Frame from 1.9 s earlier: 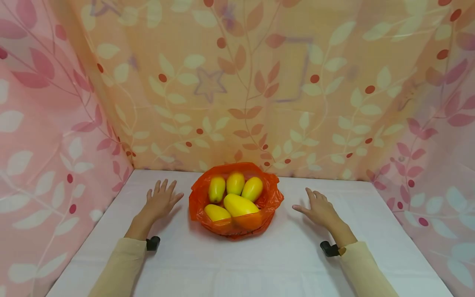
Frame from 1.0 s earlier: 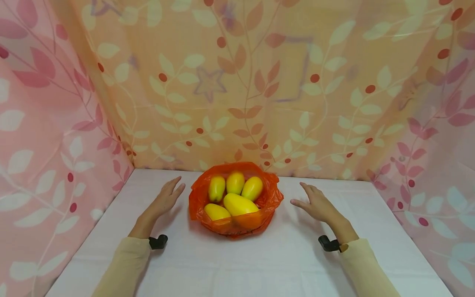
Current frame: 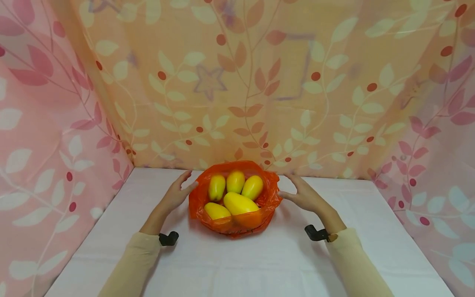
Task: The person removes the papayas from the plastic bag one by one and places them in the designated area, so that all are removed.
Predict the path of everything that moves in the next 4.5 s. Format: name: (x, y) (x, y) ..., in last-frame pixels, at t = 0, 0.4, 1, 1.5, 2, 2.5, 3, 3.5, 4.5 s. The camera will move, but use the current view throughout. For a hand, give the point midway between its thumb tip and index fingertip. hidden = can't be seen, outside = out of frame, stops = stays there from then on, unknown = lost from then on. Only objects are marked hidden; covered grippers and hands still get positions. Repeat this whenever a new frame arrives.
large yellow papaya: (242, 209) (242, 209) (242, 209) (242, 209) (242, 209) (240, 208) (240, 209) (239, 206) (248, 190)
left hand: (193, 176) (196, 177) (200, 176) (205, 180) (206, 184) (204, 184) (202, 183) stops
right hand: (279, 183) (270, 182) (253, 181) (241, 189) (235, 199) (236, 205) (236, 207) (237, 203) (245, 187)

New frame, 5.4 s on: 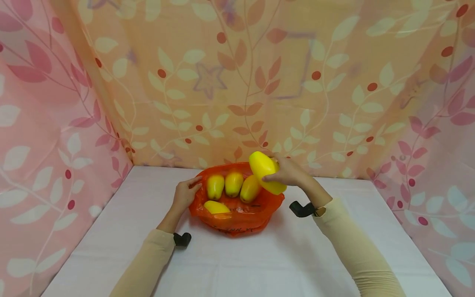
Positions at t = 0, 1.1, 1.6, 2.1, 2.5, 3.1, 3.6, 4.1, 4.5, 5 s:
large yellow papaya: (266, 172) (289, 167) (295, 171) (298, 179) (300, 184) stops
right hand: (265, 166) (287, 162) (293, 166) (297, 175) (297, 180) (298, 180) (299, 180) (300, 168) (290, 162) (270, 162)

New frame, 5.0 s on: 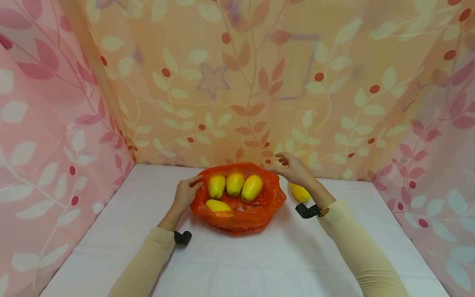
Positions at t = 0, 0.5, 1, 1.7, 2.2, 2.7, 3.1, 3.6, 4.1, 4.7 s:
right hand: (272, 163) (251, 169) (232, 181) (219, 198) (217, 206) stops

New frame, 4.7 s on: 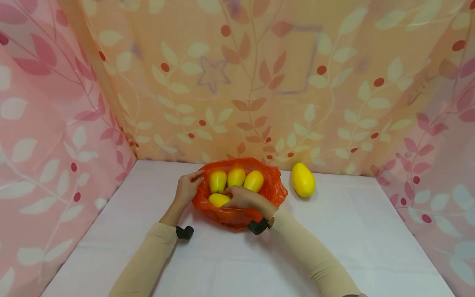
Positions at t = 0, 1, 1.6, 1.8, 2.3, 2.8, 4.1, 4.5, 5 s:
small yellow papaya: (222, 202) (231, 192) (239, 186) (241, 183) (249, 174) (261, 164) (280, 158) (288, 158) (298, 159)
right hand: (220, 204) (226, 190) (235, 183) (237, 180) (246, 171) (257, 161) (278, 155) (287, 155) (296, 156)

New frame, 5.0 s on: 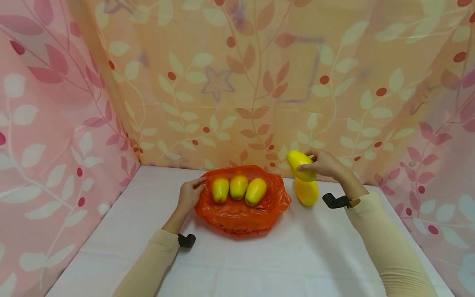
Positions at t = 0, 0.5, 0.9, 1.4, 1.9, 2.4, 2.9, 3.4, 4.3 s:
small yellow papaya: (301, 166) (310, 170) (319, 173) (325, 176) (326, 180) (326, 186) stops
right hand: (299, 163) (310, 166) (318, 170) (325, 173) (325, 176) (324, 180) (326, 185) (329, 185) (332, 184)

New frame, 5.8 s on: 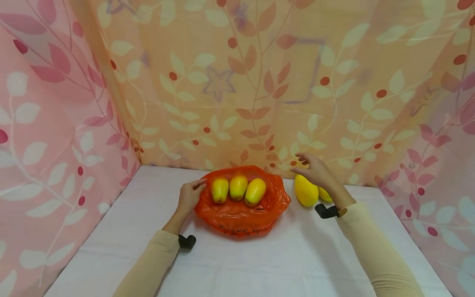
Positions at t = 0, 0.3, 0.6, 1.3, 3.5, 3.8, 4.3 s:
small yellow-green papaya: (255, 191) (255, 191) (255, 191) (255, 191) (251, 202) stops
right hand: (293, 162) (282, 164) (270, 166) (256, 178) (247, 202) stops

